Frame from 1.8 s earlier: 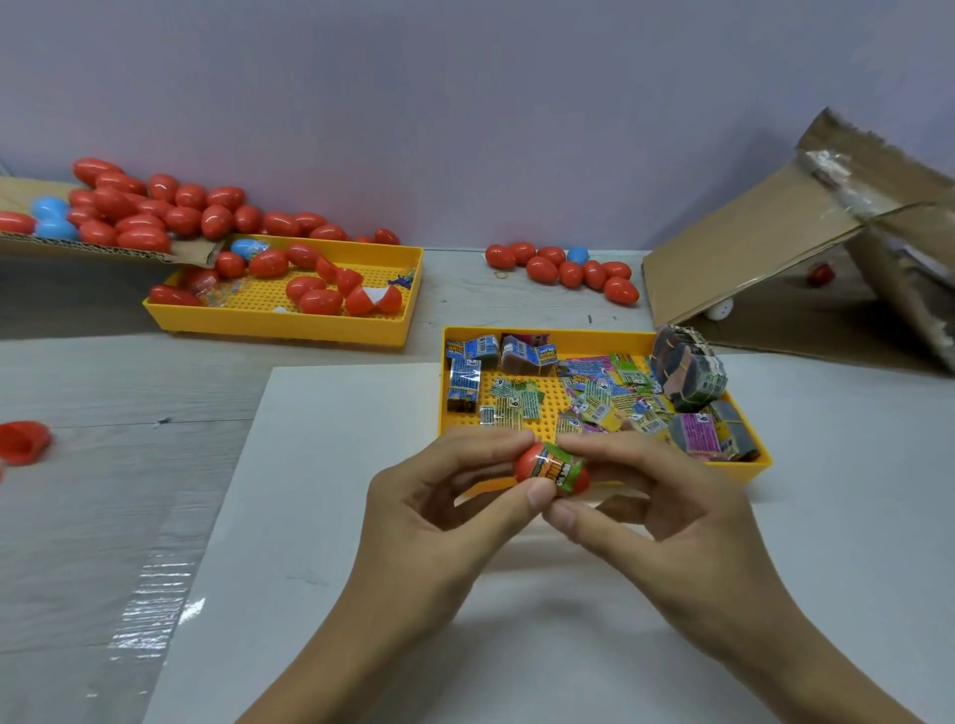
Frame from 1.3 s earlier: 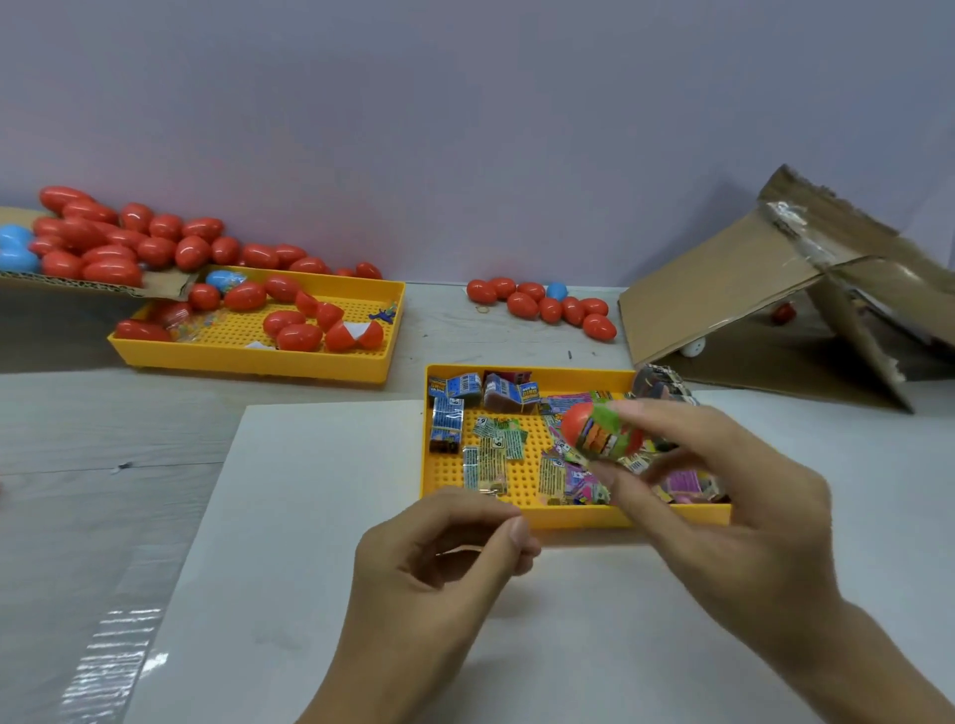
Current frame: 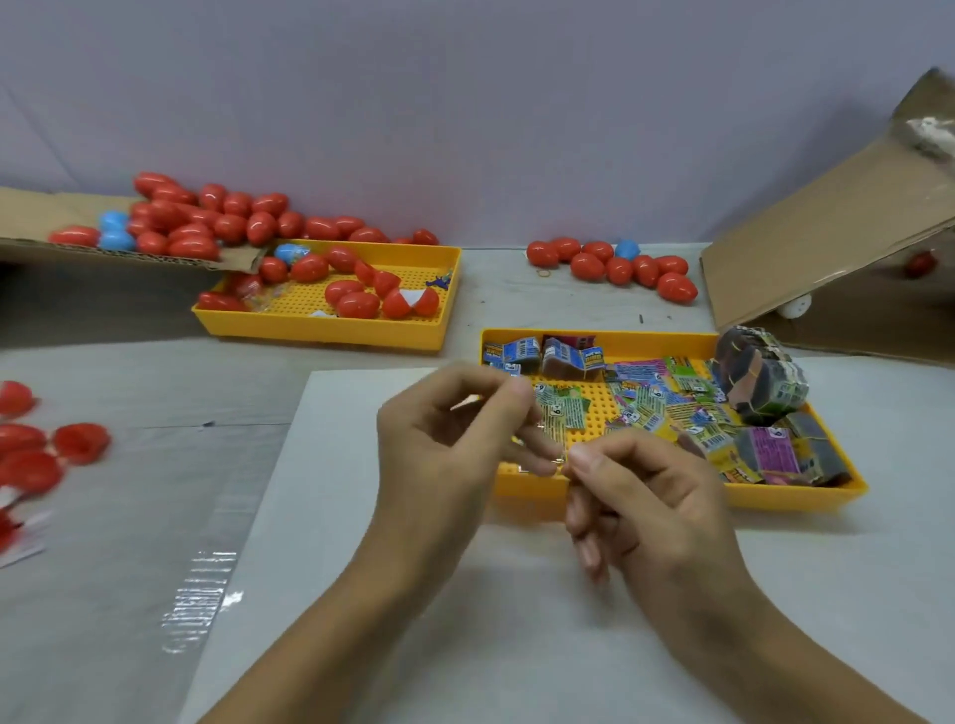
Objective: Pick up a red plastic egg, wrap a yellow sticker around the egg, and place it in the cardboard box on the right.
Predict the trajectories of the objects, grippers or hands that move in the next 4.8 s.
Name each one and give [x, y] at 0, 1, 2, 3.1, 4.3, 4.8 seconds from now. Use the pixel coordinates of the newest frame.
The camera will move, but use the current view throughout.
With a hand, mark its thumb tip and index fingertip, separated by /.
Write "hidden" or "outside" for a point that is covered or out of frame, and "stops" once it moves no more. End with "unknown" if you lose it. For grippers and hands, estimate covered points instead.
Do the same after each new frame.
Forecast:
red plastic egg: [543, 255] [566, 221] [552, 521] [570, 492] [549, 499] [553, 492]
left hand: [532, 381]/[538, 407] [577, 221]/[575, 202] [587, 552]/[540, 453] [525, 467]/[556, 501] [523, 483]/[548, 493] [527, 484]/[547, 479]
right hand: [570, 461]/[564, 490] [544, 461]/[555, 488] [571, 440]/[574, 525] [594, 451]/[582, 481] [581, 477]/[557, 466] [601, 456]/[591, 453]

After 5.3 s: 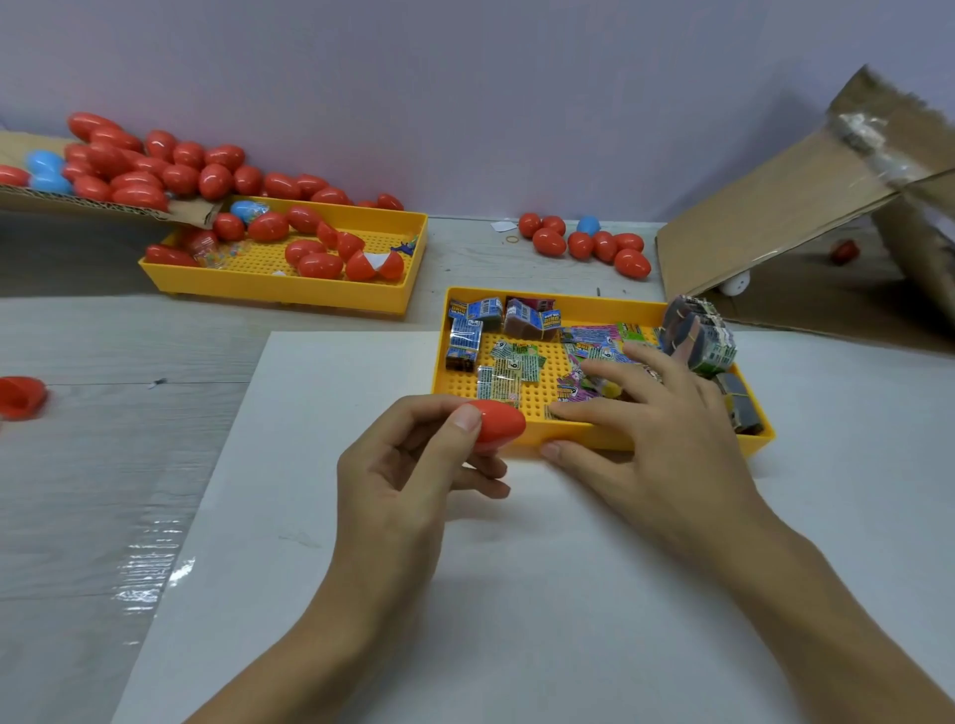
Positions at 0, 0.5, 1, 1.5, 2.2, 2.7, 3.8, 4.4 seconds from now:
red plastic egg: [494, 424] [477, 448] [487, 466] [466, 461] [488, 497] [488, 498] [473, 489] [487, 439]
yellow sticker sleeve: [563, 411] [550, 431] [549, 463] [527, 441] [537, 451] [541, 470] [532, 450] [535, 434]
left hand: [468, 417]/[490, 414] [482, 443]/[481, 432] [553, 468]/[543, 461] [517, 440]/[533, 435] [525, 479]/[519, 487] [512, 477]/[513, 484] [546, 482]/[527, 485] [511, 462]/[507, 410]
right hand: [540, 446]/[546, 410] [543, 429]/[544, 441] [536, 410]/[548, 505] [548, 434]/[531, 425] [550, 453]/[558, 455] [579, 472]/[544, 418] [558, 435]/[591, 423] [554, 427]/[595, 429]

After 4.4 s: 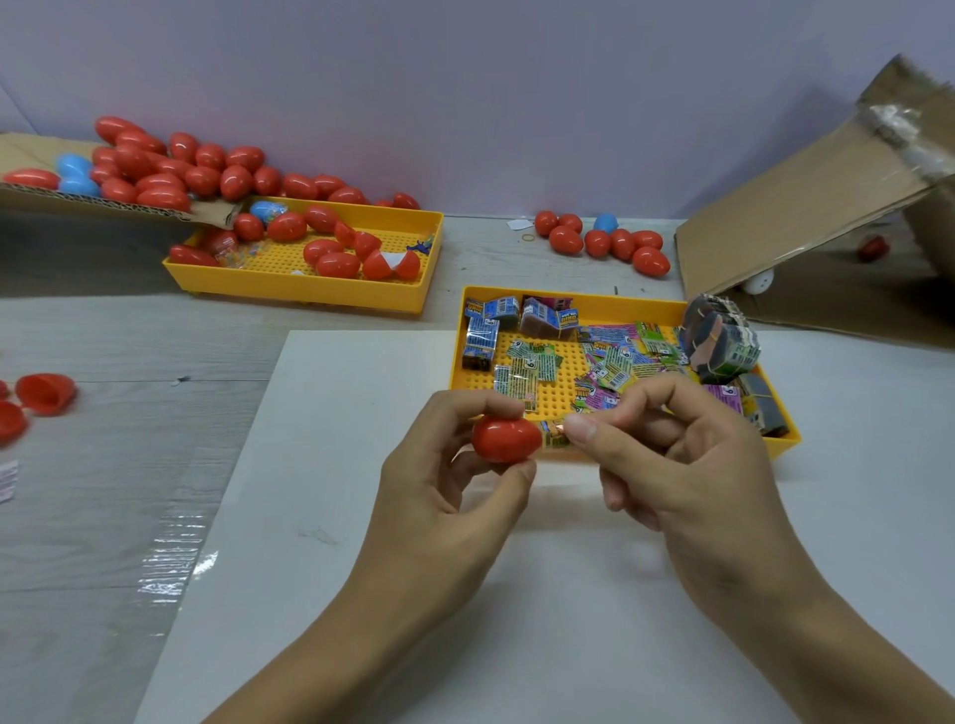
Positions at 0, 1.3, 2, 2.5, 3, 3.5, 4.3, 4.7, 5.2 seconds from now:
red plastic egg: [506, 439] [524, 447] [532, 440] [555, 459] [564, 459] [560, 468] [572, 445] [548, 450] [528, 431]
yellow sticker sleeve: [555, 434] [553, 438] [562, 440] [583, 464] [586, 464] [579, 473] [576, 441] [553, 449] [531, 431]
left hand: [530, 462]/[526, 410] [544, 467]/[539, 399] [551, 459]/[534, 394] [572, 489]/[544, 417] [556, 489]/[549, 423] [563, 498]/[551, 425] [537, 448]/[546, 419] [547, 458]/[530, 417] [537, 462]/[529, 391]
right hand: [575, 428]/[617, 430] [553, 441]/[578, 419] [590, 402]/[532, 413] [580, 441]/[545, 444] [582, 439]/[544, 441] [568, 440]/[536, 451] [557, 460]/[567, 384] [537, 491]/[563, 354] [557, 464]/[553, 437]

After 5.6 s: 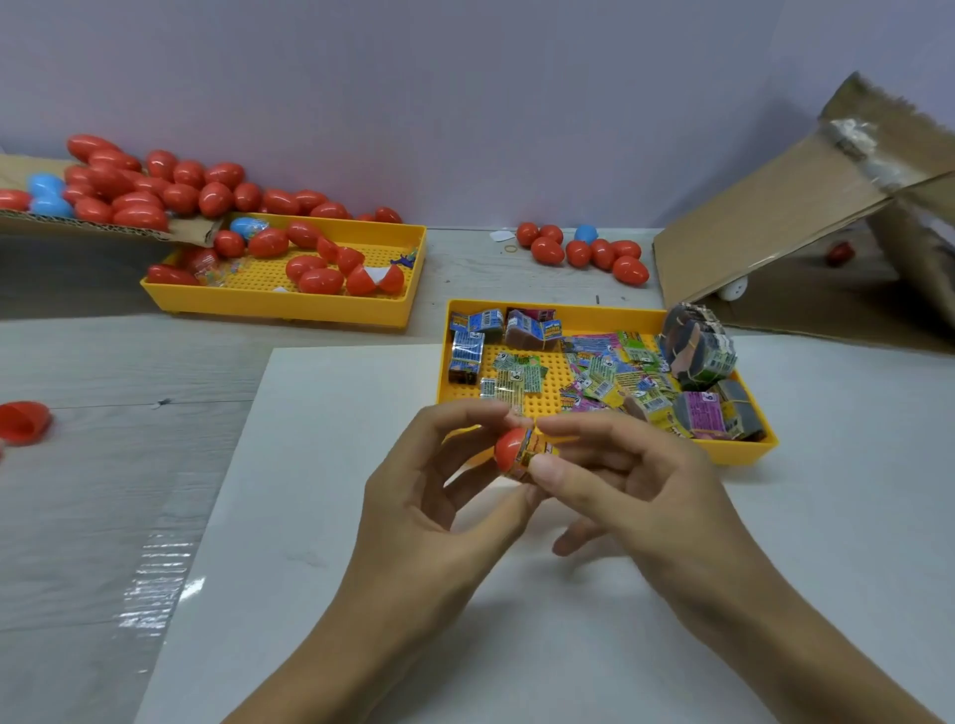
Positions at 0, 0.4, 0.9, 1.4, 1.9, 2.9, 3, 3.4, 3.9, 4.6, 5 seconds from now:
red plastic egg: [522, 454] [869, 125] hidden hidden hidden hidden hidden hidden hidden hidden hidden
yellow sticker sleeve: [531, 454] [874, 124] hidden hidden hidden hidden hidden hidden hidden hidden hidden
red plastic egg: [548, 251] [548, 251] [548, 251] [548, 251] [553, 249] [533, 449] [531, 453] [523, 447] [515, 441] [502, 439] [508, 434]
left hand: [538, 491]/[510, 409] [529, 488]/[502, 410] [532, 478]/[524, 428] [457, 376]/[460, 386] [549, 256]/[561, 238] [544, 482]/[540, 403] [536, 486]/[537, 405] [530, 480]/[510, 416] [483, 433]/[502, 431] [508, 440]/[501, 421] [519, 469]/[495, 399]
right hand: [536, 471]/[531, 423] [876, 152]/[913, 75] [703, 312]/[683, 329] [515, 428]/[497, 451] [526, 423]/[516, 461] [600, 368]/[559, 457] [573, 392]/[548, 471] [548, 413]/[533, 479] [538, 426]/[515, 459] [526, 460]/[509, 393] [535, 440]/[520, 409]

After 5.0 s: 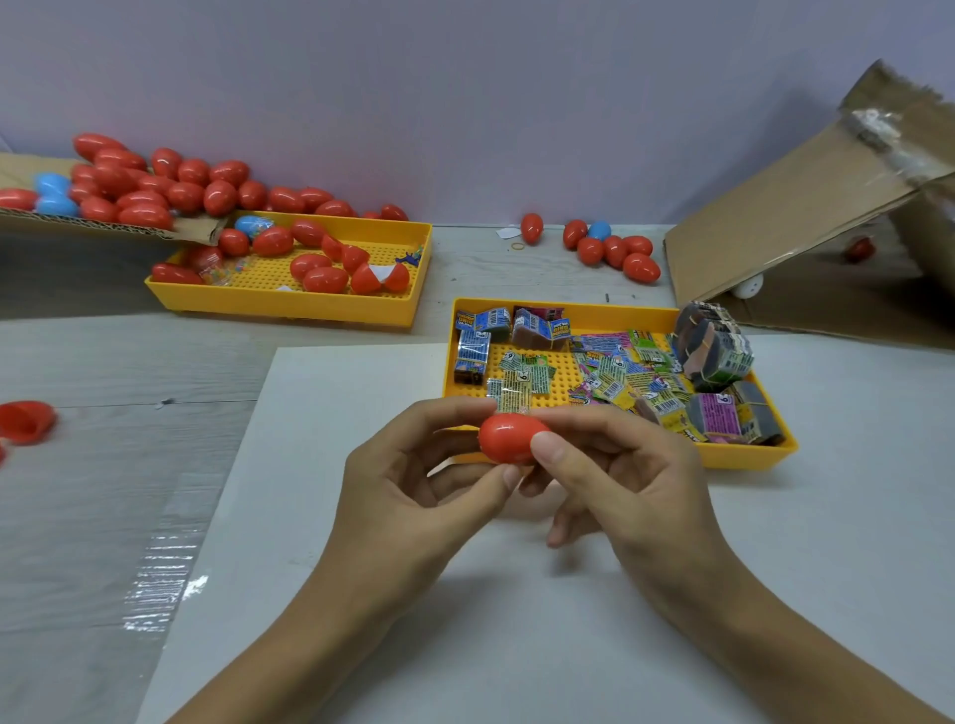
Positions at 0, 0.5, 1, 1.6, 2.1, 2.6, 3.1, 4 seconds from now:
red plastic egg: [513, 437] [478, 421] [461, 427] [454, 433] [456, 472] [450, 483] [442, 468] [442, 483]
yellow sticker sleeve: [515, 397] [515, 397] [530, 406] [548, 411] [534, 440] [534, 477] [527, 471] [518, 467]
left hand: [524, 474]/[501, 401] [494, 453]/[470, 389] [494, 454]/[462, 402] [489, 454]/[465, 413] [538, 467]/[530, 453] [527, 457]/[531, 445] [515, 467]/[513, 460] [504, 474]/[507, 472]
right hand: [542, 444]/[526, 412] [531, 453]/[559, 370] [511, 460]/[513, 438] [549, 432]/[555, 407] [554, 447]/[555, 396] [520, 470]/[540, 416] [539, 475]/[493, 423] [530, 486]/[511, 455]

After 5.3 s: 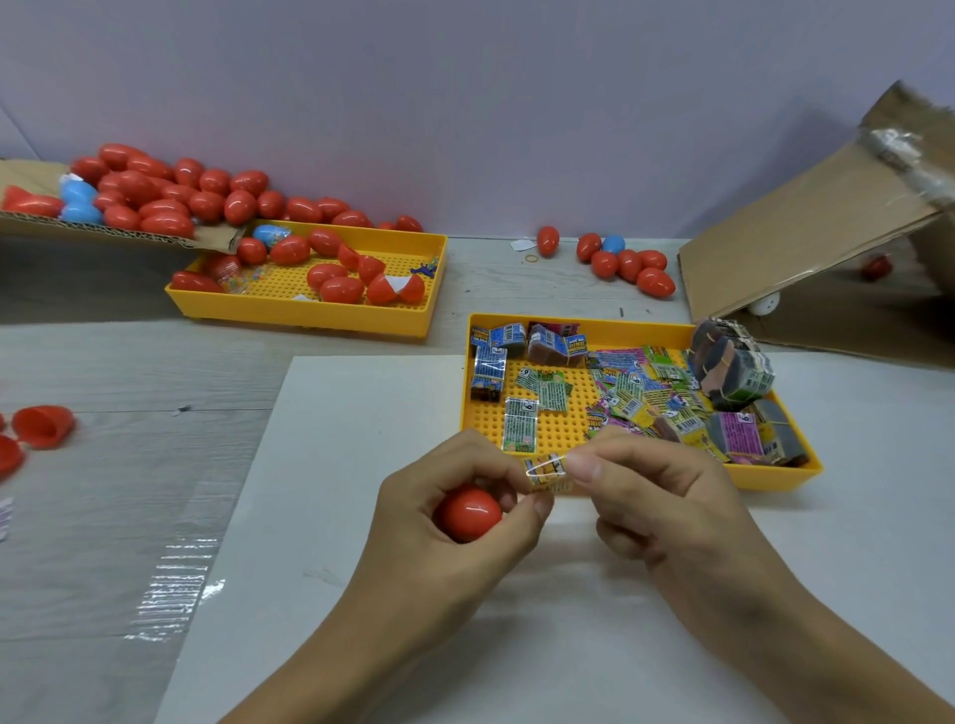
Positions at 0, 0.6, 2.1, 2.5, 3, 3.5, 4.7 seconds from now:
red plastic egg: [469, 512] [484, 478] [519, 473] [529, 467] [542, 470] [553, 477] [566, 474]
yellow sticker sleeve: [546, 472] [560, 459] [549, 464] [562, 470] [572, 475] [580, 481] [563, 471]
left hand: [553, 499]/[537, 504] [518, 512]/[504, 446] [544, 492]/[537, 401] [550, 497]/[530, 434] [551, 497]/[532, 419] [554, 514]/[533, 432] [520, 469]/[537, 445]
right hand: [573, 484]/[550, 488] [568, 465]/[563, 473] [564, 478]/[551, 478] [565, 450]/[572, 474] [576, 462]/[546, 467] [581, 453]/[538, 463] [548, 506]/[573, 389]

